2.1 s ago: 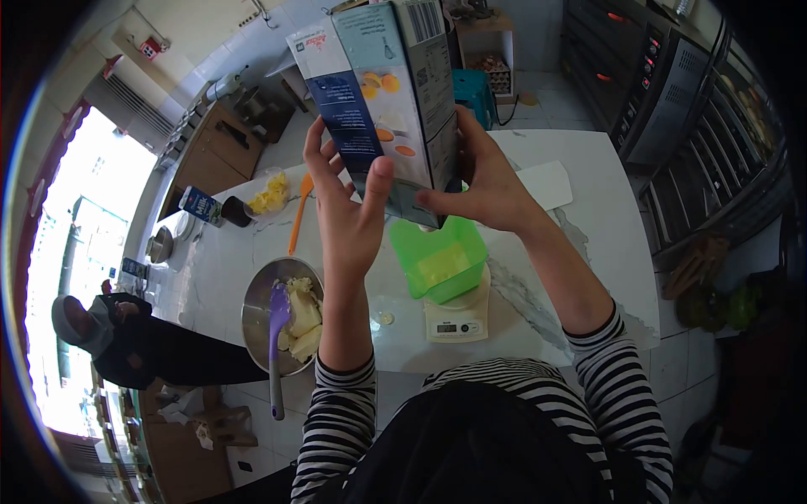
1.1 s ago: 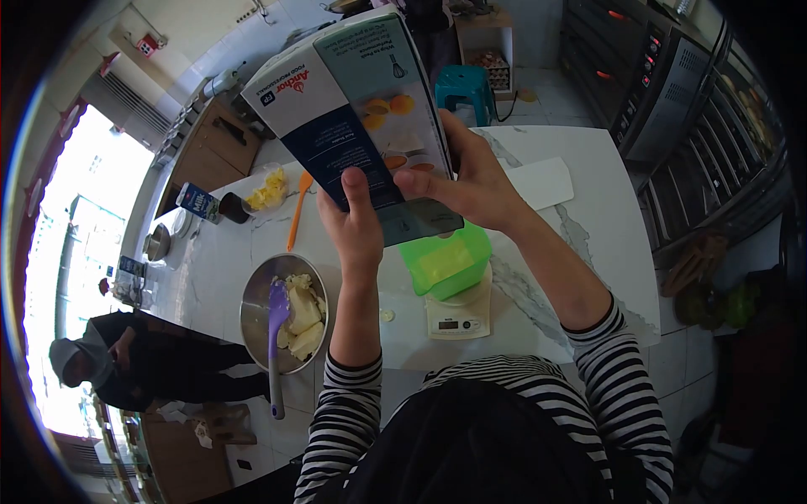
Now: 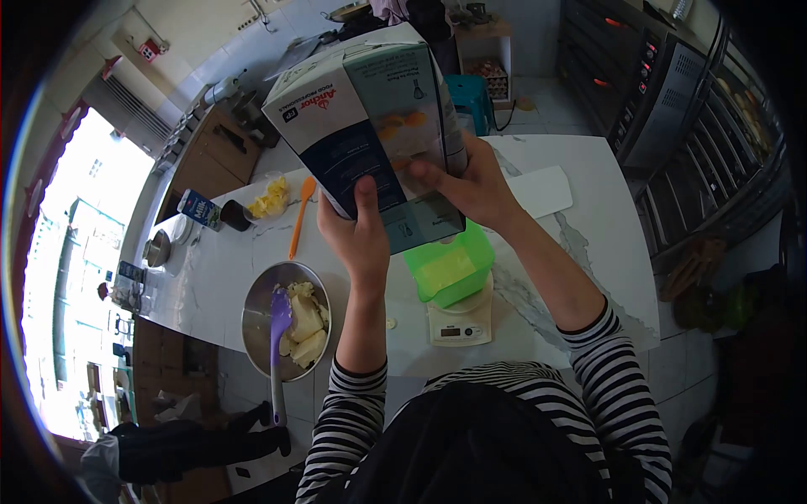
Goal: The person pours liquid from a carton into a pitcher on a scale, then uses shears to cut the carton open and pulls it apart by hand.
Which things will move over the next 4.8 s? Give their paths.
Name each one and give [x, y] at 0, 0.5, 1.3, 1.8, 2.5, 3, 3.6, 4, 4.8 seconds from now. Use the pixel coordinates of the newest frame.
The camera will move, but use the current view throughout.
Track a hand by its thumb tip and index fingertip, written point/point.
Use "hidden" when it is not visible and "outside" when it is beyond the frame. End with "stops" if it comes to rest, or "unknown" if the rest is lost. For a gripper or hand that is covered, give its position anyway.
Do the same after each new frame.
blue and white whipping cream carton: [376, 136] [404, 140] [406, 154] [423, 154] [419, 159] [419, 161] [412, 146] [408, 144] [343, 157]
left hand: [370, 170]/[359, 169] [351, 195]/[364, 165] [422, 216]/[402, 158] [437, 187]/[421, 159] [438, 176]/[410, 161] [437, 178]/[413, 157] [438, 167]/[419, 144] [432, 166]/[414, 144] [368, 201]/[352, 162]
right hand: [411, 172]/[414, 138] [407, 231]/[467, 113] [438, 231]/[448, 122] [446, 196]/[431, 144] [444, 182]/[425, 152] [439, 184]/[425, 157] [439, 171]/[425, 150] [438, 171]/[423, 145] [409, 199]/[392, 171]

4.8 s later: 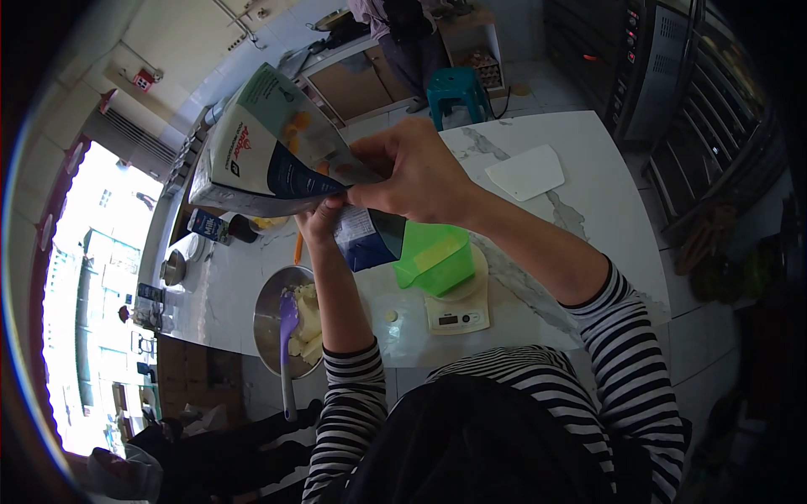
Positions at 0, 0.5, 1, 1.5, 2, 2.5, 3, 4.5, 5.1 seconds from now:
blue and white whipping cream carton: [303, 164] [303, 156] [367, 138] [379, 130] [354, 133] [323, 153] [303, 154] [338, 149] [338, 153]
left hand: [333, 199]/[321, 166] [346, 198]/[318, 157] [385, 154]/[370, 129] [390, 141]/[384, 136] [372, 144]/[375, 141] [341, 172]/[340, 147] [337, 192]/[333, 154] [353, 161]/[356, 152] [313, 165]/[343, 150]
right hand: [356, 191]/[341, 169] [370, 198]/[347, 166] [397, 159]/[377, 135] [400, 144]/[389, 143] [386, 145]/[379, 146] [369, 172]/[367, 159] [360, 184]/[358, 167] [380, 189]/[386, 135] [393, 214]/[380, 149]

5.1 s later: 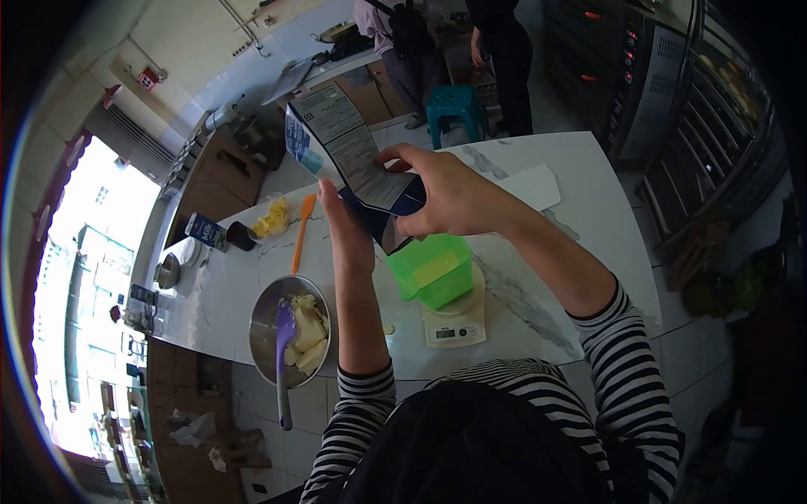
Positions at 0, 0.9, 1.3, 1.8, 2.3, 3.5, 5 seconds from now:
blue and white whipping cream carton: [351, 166] [343, 191] [340, 183] [350, 178] [360, 187] [354, 183] [375, 166]
left hand: [325, 177]/[353, 164] [262, 183]/[285, 153] [269, 186]/[287, 170] [291, 181]/[309, 172] [309, 166]/[314, 177] [284, 171]/[301, 179] [347, 187]/[365, 181]
right hand: [403, 227]/[391, 164] [421, 247]/[393, 193] [390, 250]/[377, 155] [348, 189]/[348, 111] [347, 174]/[365, 137] [377, 227]/[372, 149] [389, 183]/[391, 160]

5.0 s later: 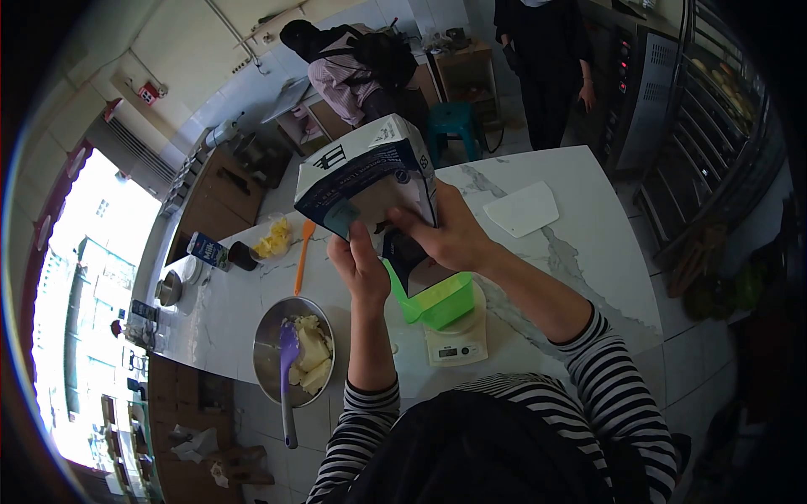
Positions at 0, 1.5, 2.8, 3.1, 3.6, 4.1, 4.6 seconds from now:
blue and white whipping cream carton: [378, 195] [372, 208] [389, 232] [388, 233] [389, 236] [355, 230] [341, 232]
left hand: [351, 216]/[368, 209] [345, 226]/[339, 208] [313, 208]/[326, 213] [315, 204]/[321, 206] [318, 205]/[321, 218] [256, 234]/[288, 233] [254, 248]/[269, 229]
right hand: [393, 212]/[394, 189] [394, 220]/[400, 200] [359, 205]/[381, 173] [354, 196]/[381, 177] [356, 201]/[385, 186] [389, 241]/[383, 165] [408, 268]/[398, 205]

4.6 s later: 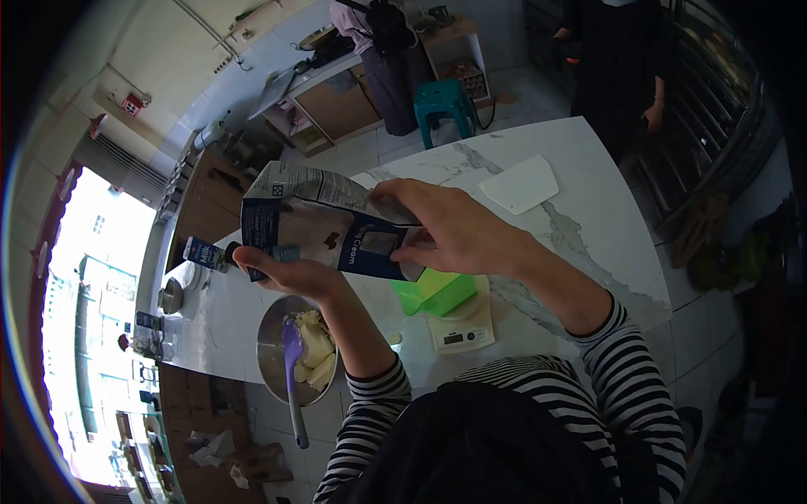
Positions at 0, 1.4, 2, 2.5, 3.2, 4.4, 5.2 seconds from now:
blue and white whipping cream carton: [325, 227] [362, 167] [366, 159] [369, 151] [365, 159] stops
left hand: [237, 254]/[252, 230] [404, 212]/[384, 172] [405, 191]/[384, 166] [398, 172]/[383, 159] [394, 172]/[379, 162] [381, 176]/[383, 183] [374, 193]/[374, 207]
right hand: [401, 260]/[384, 192] [410, 228]/[397, 171] [404, 210]/[389, 175] [400, 189]/[388, 171] [398, 186]/[387, 174] [386, 194]/[384, 177] [384, 193]/[387, 184]

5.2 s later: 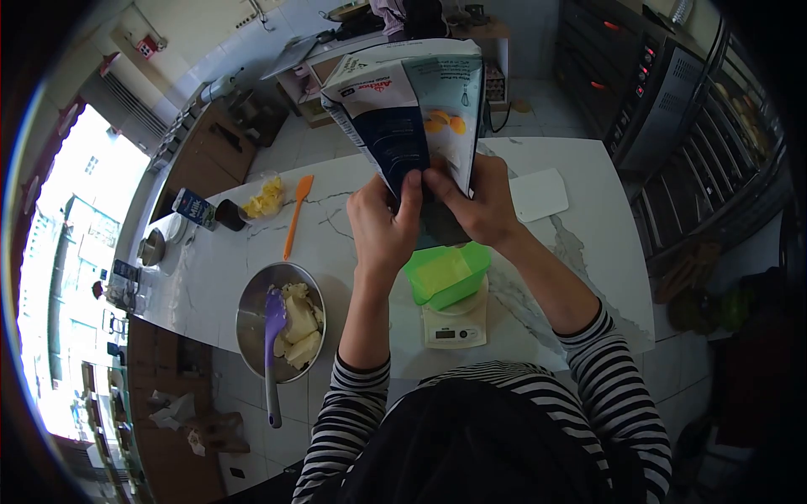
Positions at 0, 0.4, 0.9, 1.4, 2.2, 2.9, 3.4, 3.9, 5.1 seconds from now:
blue and white whipping cream carton: [414, 132] [413, 137] [419, 143] [423, 146] [323, 205] [319, 269] [250, 330] [219, 303] [237, 310]
blue-handled kitchen shears: hidden hidden hidden hidden [388, 207] [388, 207] [388, 207] [388, 207] [372, 331]
left hand: [416, 171]/[407, 186] [399, 176]/[393, 170] [406, 173]/[392, 164] [408, 174]/[396, 163] [283, 211]/[301, 185] [313, 277]/[320, 266] [265, 344]/[278, 322] [231, 319]/[245, 302] [251, 347]/[265, 311]
right hand: [430, 173]/[430, 165] [438, 203]/[441, 166] [437, 201]/[447, 184] [441, 189]/[443, 144] [498, 173]/[484, 140] [561, 231]/[546, 223] [410, 384]/[400, 371] [360, 240]/[377, 226] [387, 334]/[379, 342]

